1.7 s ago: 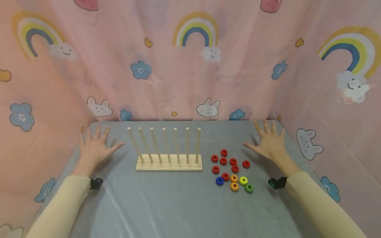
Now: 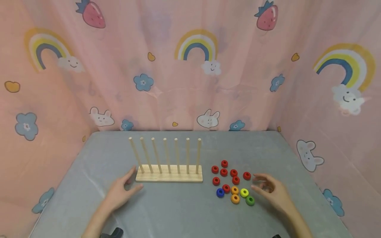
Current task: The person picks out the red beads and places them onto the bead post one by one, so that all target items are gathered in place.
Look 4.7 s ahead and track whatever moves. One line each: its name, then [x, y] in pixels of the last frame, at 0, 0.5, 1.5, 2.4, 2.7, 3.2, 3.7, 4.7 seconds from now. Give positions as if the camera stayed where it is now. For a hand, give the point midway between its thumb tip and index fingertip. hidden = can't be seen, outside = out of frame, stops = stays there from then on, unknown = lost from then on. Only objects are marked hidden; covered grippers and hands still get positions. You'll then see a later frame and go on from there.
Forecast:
red wooden bead: [247, 176] [247, 176] [247, 176] [247, 176] [246, 176] [246, 175] [248, 169] [248, 161]
right hand: [255, 179] [256, 189] [252, 175] [251, 175] [251, 175] [252, 175] [252, 169] [252, 161]

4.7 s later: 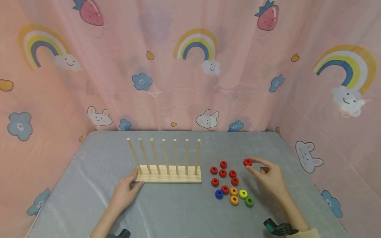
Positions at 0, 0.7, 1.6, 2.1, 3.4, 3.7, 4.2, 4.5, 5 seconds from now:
red wooden bead: [248, 162] [244, 160] [235, 156] [229, 153] [220, 148] [219, 146] [216, 144] [214, 143] [211, 140]
right hand: [252, 162] [248, 160] [239, 156] [234, 153] [224, 148] [223, 147] [220, 145] [219, 143] [215, 140]

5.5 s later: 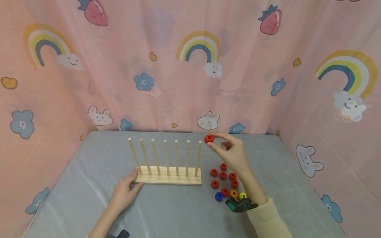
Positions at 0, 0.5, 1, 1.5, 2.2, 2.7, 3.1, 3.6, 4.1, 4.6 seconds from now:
red wooden bead: [209, 139] [206, 137] [203, 139] [201, 140] [200, 142] [200, 143] [200, 143] [199, 143] [198, 149] [196, 174]
right hand: [214, 139] [211, 138] [208, 140] [206, 141] [205, 143] stops

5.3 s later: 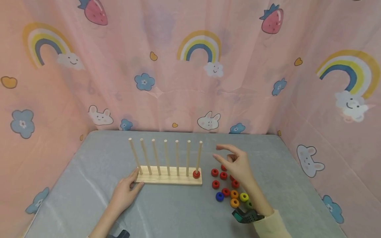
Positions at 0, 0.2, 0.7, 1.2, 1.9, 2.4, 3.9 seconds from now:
right hand: [220, 151] [225, 153] [237, 161] [246, 165] [245, 170] [241, 173] [239, 176]

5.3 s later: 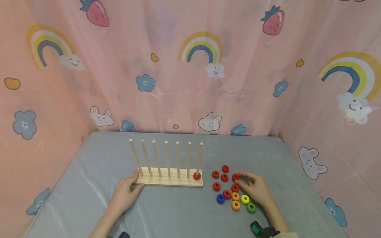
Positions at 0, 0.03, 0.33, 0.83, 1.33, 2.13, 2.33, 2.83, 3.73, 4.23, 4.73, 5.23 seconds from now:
red wooden bead: [236, 177] [236, 177] [236, 176] [237, 176] [234, 169] [233, 159] [233, 157] [232, 154] [223, 151] [216, 147] [212, 145] [209, 143]
right hand: [240, 176] [240, 176] [240, 176] [240, 175] [238, 169] [238, 160] [238, 159] [237, 155] [229, 151] [221, 148] [218, 146] [215, 145]

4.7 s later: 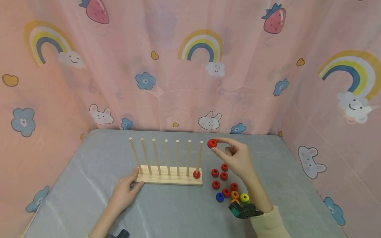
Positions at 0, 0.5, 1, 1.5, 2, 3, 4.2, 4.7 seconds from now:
red wooden bead: [212, 143] [209, 142] [208, 142] [206, 141] [204, 141] [201, 142] stops
right hand: [218, 145] [215, 143] [214, 142] [212, 142] [209, 142] [206, 142] stops

